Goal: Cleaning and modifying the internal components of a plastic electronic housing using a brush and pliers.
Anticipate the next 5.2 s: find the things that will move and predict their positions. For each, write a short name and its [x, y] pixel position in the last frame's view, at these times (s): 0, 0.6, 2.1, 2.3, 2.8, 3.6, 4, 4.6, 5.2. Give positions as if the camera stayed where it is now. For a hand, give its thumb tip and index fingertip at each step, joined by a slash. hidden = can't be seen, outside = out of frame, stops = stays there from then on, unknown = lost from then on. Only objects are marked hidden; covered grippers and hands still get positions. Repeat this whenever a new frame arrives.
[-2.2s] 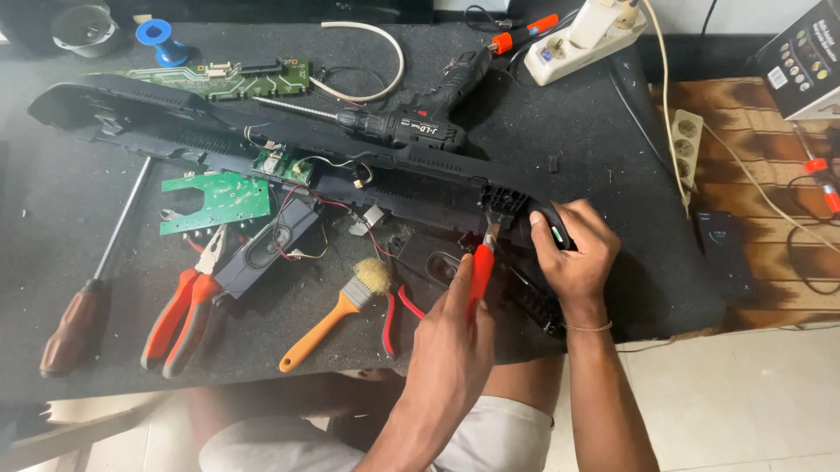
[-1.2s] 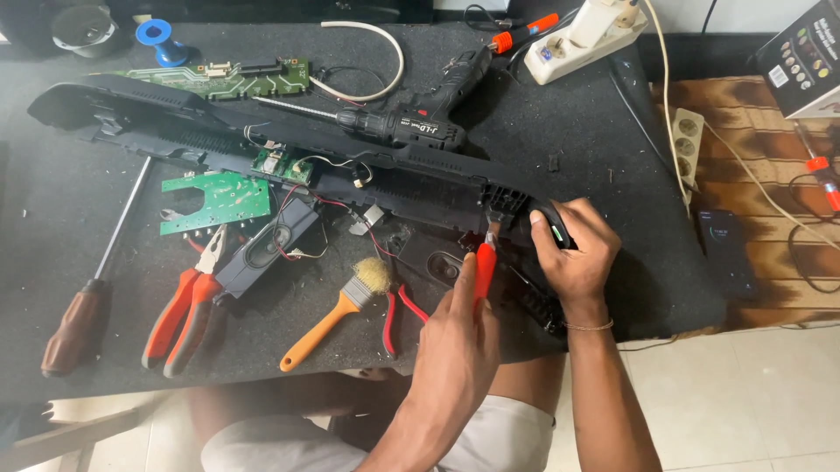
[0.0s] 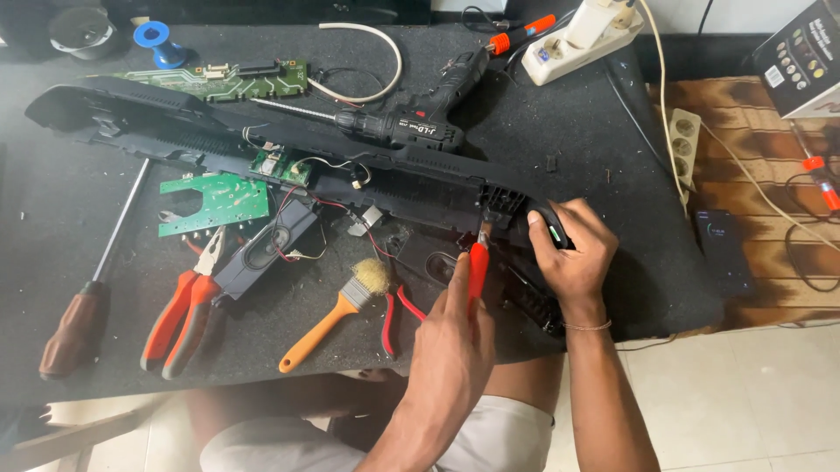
red utility knife: [478, 270] [475, 269] [476, 269] [477, 270] [482, 272] [292, 287] [305, 286] [288, 303] [288, 303]
orange-handled paintbrush: [337, 312] [337, 312] [337, 312] [337, 312] [337, 312] [337, 312] [337, 312] [433, 268] [532, 216]
left hand: [479, 307]/[463, 254] [476, 305]/[462, 252] [477, 306]/[463, 253] [477, 307]/[463, 254] [483, 311]/[467, 257] [282, 345]/[280, 280] [315, 327]/[305, 292] [413, 306]/[418, 284] [516, 245]/[514, 243]
right hand: [537, 209]/[536, 210] [538, 209]/[537, 212] [538, 208]/[536, 207] [537, 210]/[537, 211] [536, 209]/[536, 210] [533, 207]/[531, 209] [532, 208]/[530, 208] [549, 202]/[539, 218] [551, 198]/[536, 220]

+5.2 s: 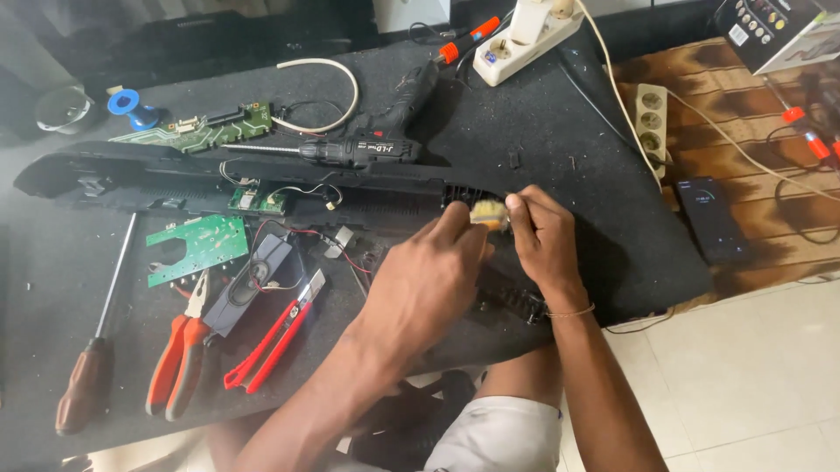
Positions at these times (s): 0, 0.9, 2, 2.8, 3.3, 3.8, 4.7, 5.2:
orange-handled paintbrush: [483, 219] [463, 234] [470, 238] [365, 250] [293, 345] [330, 354] [326, 333] [306, 322]
long black plastic housing: [276, 186] [271, 184] [267, 183] [263, 181] [253, 192] [256, 189] [262, 187] [253, 191]
left hand: [476, 248]/[475, 246] [461, 255]/[468, 243] [466, 258]/[482, 243] [378, 245]/[382, 248] [290, 368]/[308, 341] [331, 416]/[336, 352] [336, 360]/[329, 330] [315, 339]/[314, 320]
right hand: [514, 196]/[506, 219] [512, 197]/[506, 222] [507, 198]/[500, 215] [509, 194]/[509, 220] [504, 197]/[518, 233] stops

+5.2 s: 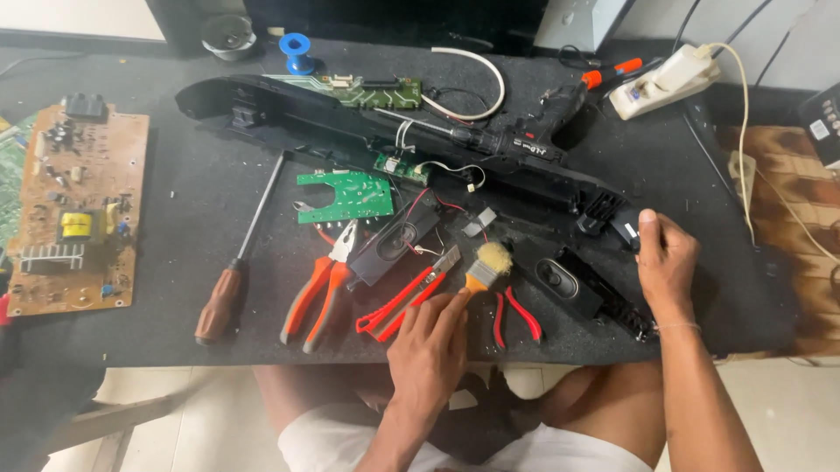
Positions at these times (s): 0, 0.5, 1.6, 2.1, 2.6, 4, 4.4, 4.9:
red utility knife: [409, 296] [409, 296] [430, 271] [465, 272] [544, 188] stops
orange-handled paintbrush: [470, 290] [471, 284] [483, 268] stops
long black plastic housing: [415, 155] [400, 159] [421, 151] [421, 151] [422, 147] [381, 141] stops
left hand: [458, 308]/[465, 289] [453, 313]/[462, 288] [419, 312]/[419, 275] [450, 299]/[461, 261] [528, 201]/[532, 179] [534, 200]/[529, 202] [535, 201]/[534, 200] [534, 204]/[528, 194]
right hand: [650, 213]/[650, 251] [655, 202]/[652, 245] [697, 187]/[664, 189] [690, 106]/[662, 114] [644, 129]/[621, 140] [624, 126]/[608, 144] stops

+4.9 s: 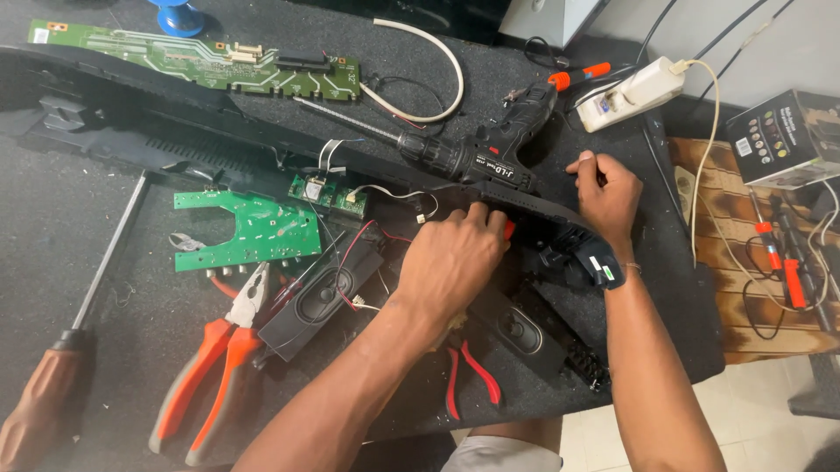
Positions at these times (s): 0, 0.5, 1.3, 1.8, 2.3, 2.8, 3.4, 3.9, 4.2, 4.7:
left hand: [493, 242]/[486, 229] [503, 245]/[494, 234] [503, 250]/[495, 236] [503, 248]/[497, 238] [492, 249]/[494, 244] [500, 249]/[501, 239] [503, 251]/[499, 236] [503, 253]/[496, 238] [505, 247]/[497, 235] [503, 258]/[491, 248]

